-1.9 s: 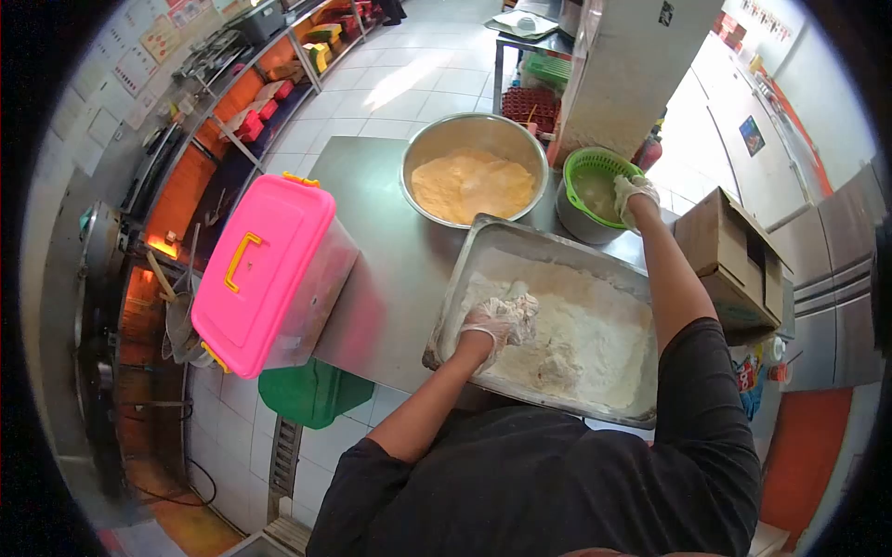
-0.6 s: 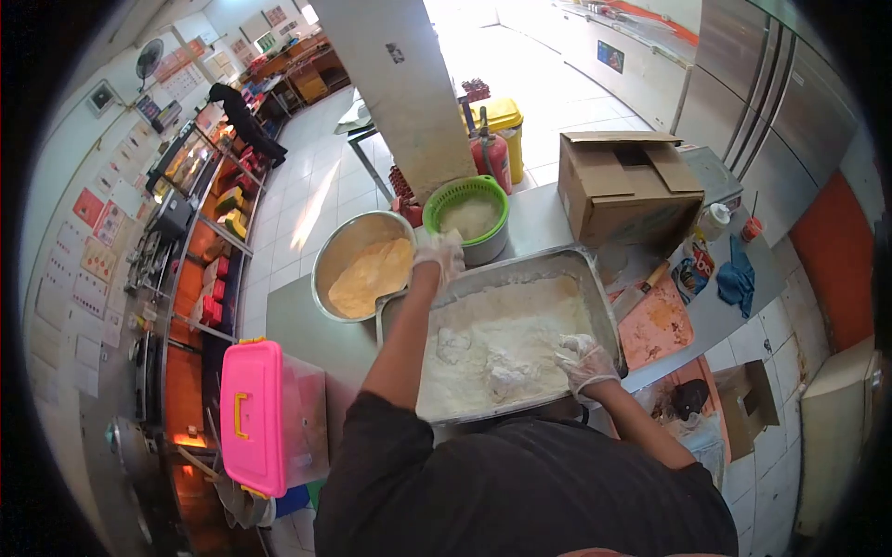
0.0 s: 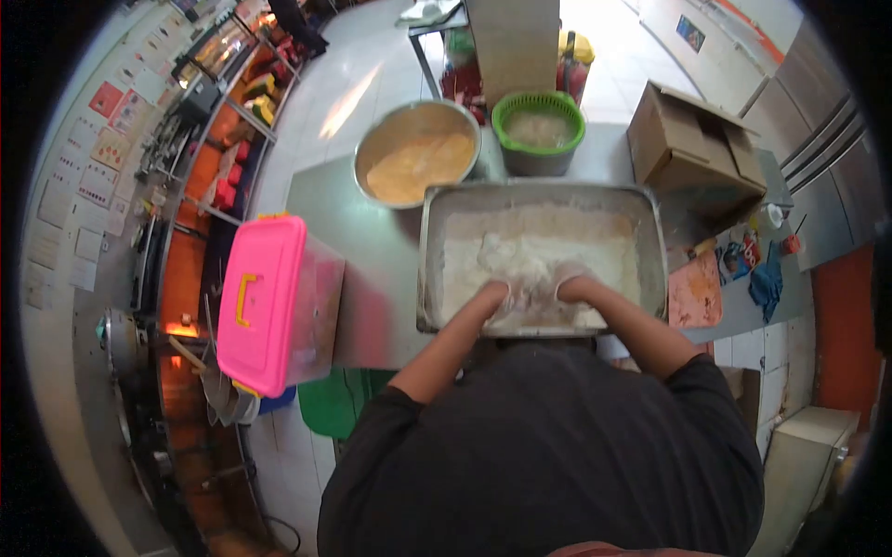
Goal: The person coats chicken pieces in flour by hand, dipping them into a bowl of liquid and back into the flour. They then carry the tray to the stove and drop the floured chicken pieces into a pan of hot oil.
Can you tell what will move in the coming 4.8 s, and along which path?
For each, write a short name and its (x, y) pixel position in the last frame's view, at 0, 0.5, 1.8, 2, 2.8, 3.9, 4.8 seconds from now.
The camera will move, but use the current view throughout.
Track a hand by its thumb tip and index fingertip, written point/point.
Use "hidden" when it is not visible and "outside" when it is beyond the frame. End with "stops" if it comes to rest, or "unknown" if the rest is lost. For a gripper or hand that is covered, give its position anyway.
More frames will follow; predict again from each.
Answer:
floured chicken piece: (541, 290) (582, 244) (574, 267) (582, 247) (578, 248) (594, 229) (582, 240)
floured chicken piece: (499, 255) (531, 255) (544, 251) (541, 237) (537, 236) (544, 230) (528, 231)
left hand: (521, 299)/(518, 286) (544, 275)/(531, 256) (551, 265)/(543, 251) (538, 251)/(532, 247) (544, 246)/(534, 236) (556, 237)/(553, 228) (531, 224)/(536, 220)
right hand: (539, 295)/(548, 283) (572, 246)/(574, 234) (567, 271)/(565, 263) (579, 248)/(569, 251) (571, 247)/(580, 242) (583, 236)/(585, 230) (585, 240)/(579, 239)

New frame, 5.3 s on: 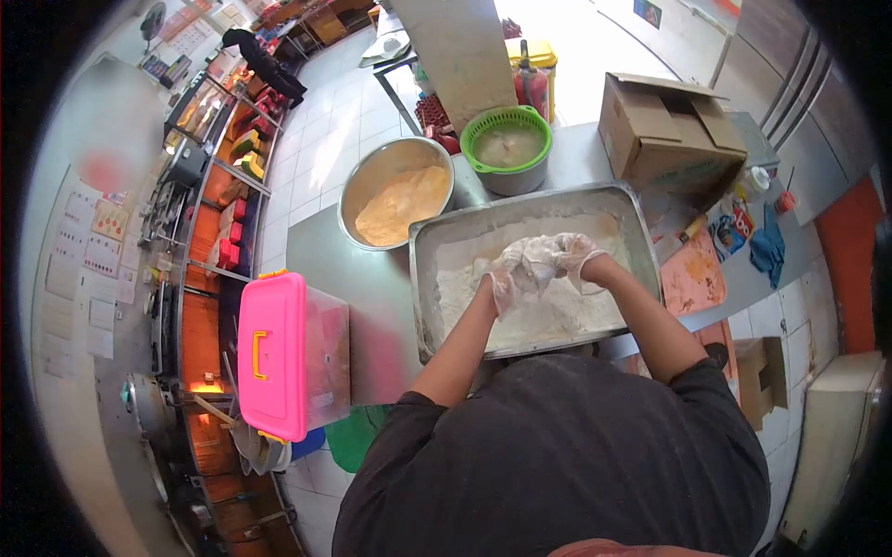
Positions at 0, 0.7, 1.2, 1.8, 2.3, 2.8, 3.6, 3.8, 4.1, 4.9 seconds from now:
floured chicken piece: (545, 256) (497, 148) (504, 142) hidden hidden hidden hidden hidden hidden hidden
floured chicken piece: (514, 265) (490, 271) (495, 239) (500, 148) hidden hidden hidden hidden hidden hidden
left hand: (524, 252)/(533, 249) (504, 271)/(504, 260) (488, 229)/(495, 227) (497, 133)/(492, 133) (491, 259)/(481, 258) (506, 282)/(501, 282) (508, 288)/(498, 285) (508, 274)/(510, 276) (507, 270)/(500, 265) (494, 278)/(488, 277)
right hand: (546, 262)/(543, 258) (499, 141)/(506, 141) (548, 203)/(548, 185) (607, 301)/(612, 286) (587, 318)/(590, 308) (528, 317)/(524, 299) (576, 307)/(581, 297) (569, 311)/(574, 299) (565, 267)/(562, 273) (566, 290)/(579, 279)

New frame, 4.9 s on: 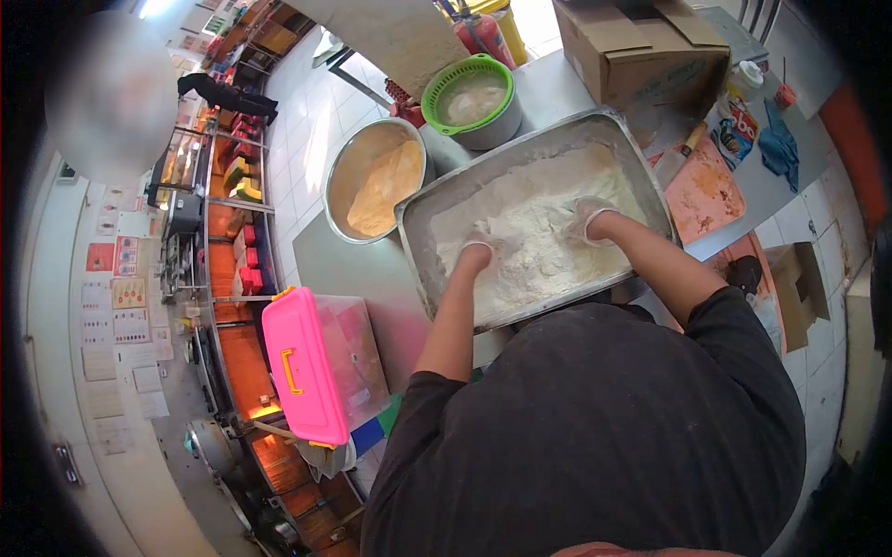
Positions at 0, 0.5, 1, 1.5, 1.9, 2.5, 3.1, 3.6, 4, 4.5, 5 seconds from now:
floured chicken piece: hidden hidden (582, 212) (559, 185) (530, 205) (566, 194) (518, 168) (466, 93) (457, 99) (451, 104) (466, 92)
floured chicken piece: hidden hidden (499, 231) (488, 217) (501, 209) (504, 218) (471, 243) stops
left hand: (494, 238)/(489, 237) (509, 239)/(501, 232) (511, 232)/(504, 232) (501, 222)/(491, 214) (516, 218)/(506, 200) (514, 217)/(512, 205) (488, 250)/(480, 242) (478, 251)/(459, 246) (483, 256)/(468, 249) (479, 257)/(467, 252) (487, 260)/(473, 256)
right hand: (567, 236)/(579, 220) (569, 237)/(580, 220) (571, 239)/(582, 223) (553, 199)/(557, 190) (529, 211)/(524, 197) (563, 200)/(568, 195) (520, 161)/(520, 160) (456, 89)/(466, 82) (453, 85)/(456, 79) (441, 104)/(451, 95) (459, 71)/(464, 66)

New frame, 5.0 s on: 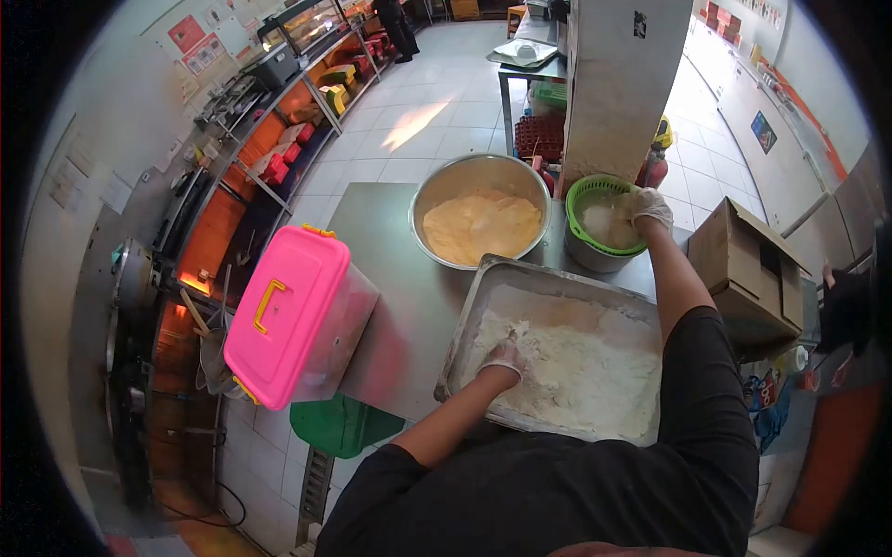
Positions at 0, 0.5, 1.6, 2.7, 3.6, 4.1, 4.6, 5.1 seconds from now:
floured chicken piece: (517, 334) (517, 336) (605, 210) hidden hidden hidden hidden hidden
floured chicken piece: hidden hidden hidden (621, 391) (602, 356) (606, 364) (626, 356) (603, 382)
floured chicken piece: hidden hidden hidden hidden (548, 360) (542, 345) (526, 327) (507, 327)
left hand: (524, 359)/(512, 345) (527, 358)/(512, 342) (607, 197)/(603, 196) (539, 352)/(539, 346) (561, 355)/(564, 356) (550, 350)/(553, 338) (525, 343)/(528, 335) (523, 338)/(520, 330)
right hand: (629, 198)/(633, 195) (638, 207)/(641, 204) (638, 429)/(645, 420) (613, 407)/(623, 401) (594, 360)/(598, 348) (603, 366)/(603, 356) (612, 369)/(615, 353) (596, 398)/(596, 385)

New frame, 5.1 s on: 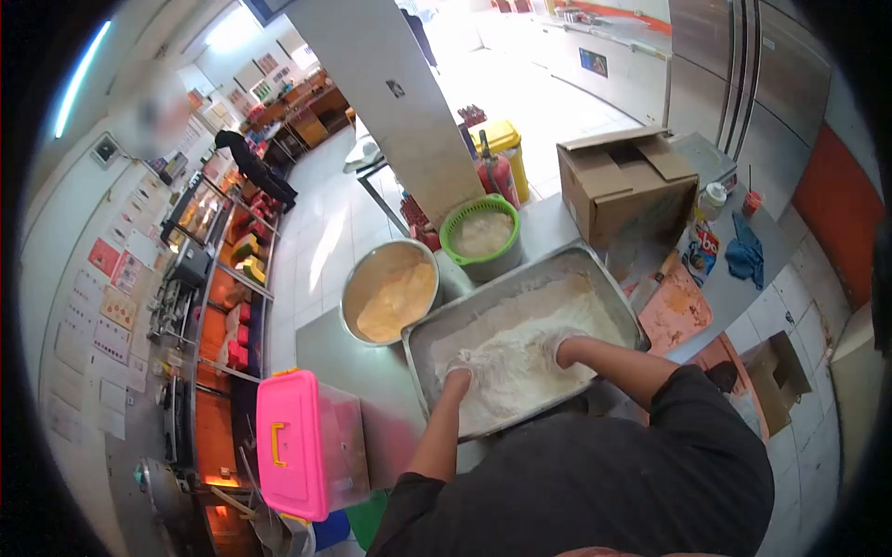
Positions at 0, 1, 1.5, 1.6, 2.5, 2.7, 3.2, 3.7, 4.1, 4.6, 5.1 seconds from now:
floured chicken piece: (552, 348) (512, 328) (507, 321) (510, 319) (491, 257) (477, 233) (481, 236) hidden hidden hidden hidden
floured chicken piece: (461, 362) (482, 346) (478, 345) (482, 345) (461, 359) (462, 359) (474, 365) (463, 319) (453, 234) (465, 239) (467, 236)
left hand: (478, 362)/(474, 358) (492, 339)/(495, 338) (490, 332)/(493, 325) (493, 337)/(496, 327) (461, 351)/(464, 348) (460, 349)/(462, 348) (470, 367)/(470, 366) (452, 315)/(457, 311) (455, 227)/(453, 228) (464, 233)/(454, 230) (470, 235)/(462, 234)
right hand: (555, 362)/(550, 355) (507, 333)/(506, 327) (512, 301)/(505, 302) (514, 303)/(509, 303) (486, 243)/(486, 246) (475, 224)/(474, 225) (486, 238)/(485, 234) (526, 299)/(519, 284) (576, 352)/(577, 333) (578, 352)/(581, 340) (578, 349)/(580, 339)

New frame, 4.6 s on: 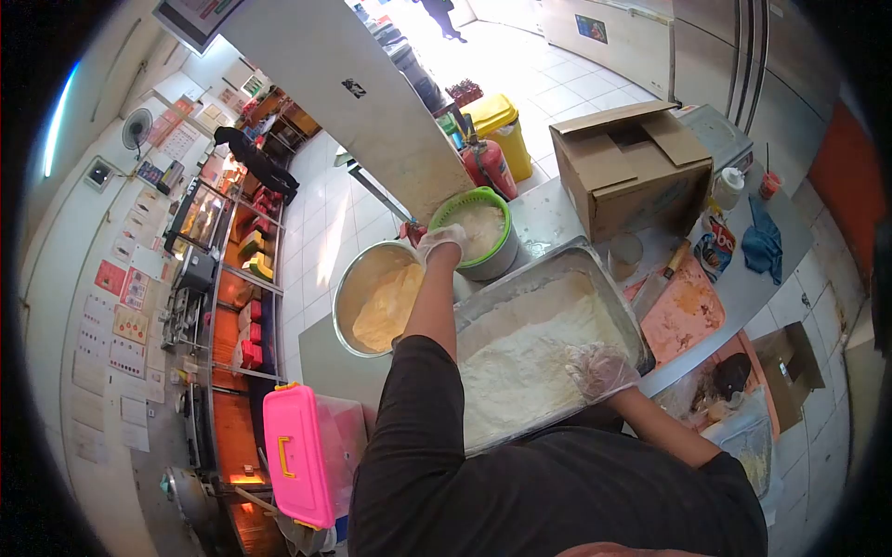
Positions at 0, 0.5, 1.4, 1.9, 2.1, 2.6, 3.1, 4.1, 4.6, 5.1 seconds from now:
left hand: (453, 232)/(443, 228) (456, 236)/(449, 234) (460, 366)/(481, 359) (428, 381)/(438, 360) (438, 367)/(437, 361) (473, 400)/(464, 393) (497, 412)/(500, 407) (458, 435)/(463, 421) (458, 430)/(460, 418) (454, 428)/(459, 417)
right hand: (573, 370)/(576, 355) (571, 367)/(576, 355) (455, 362)/(471, 351) (424, 326)/(435, 332) (421, 341)/(435, 331) (436, 328)/(434, 344) (457, 316)/(449, 332) (454, 251)/(443, 261) (464, 232)/(462, 228) (482, 250)/(487, 253)

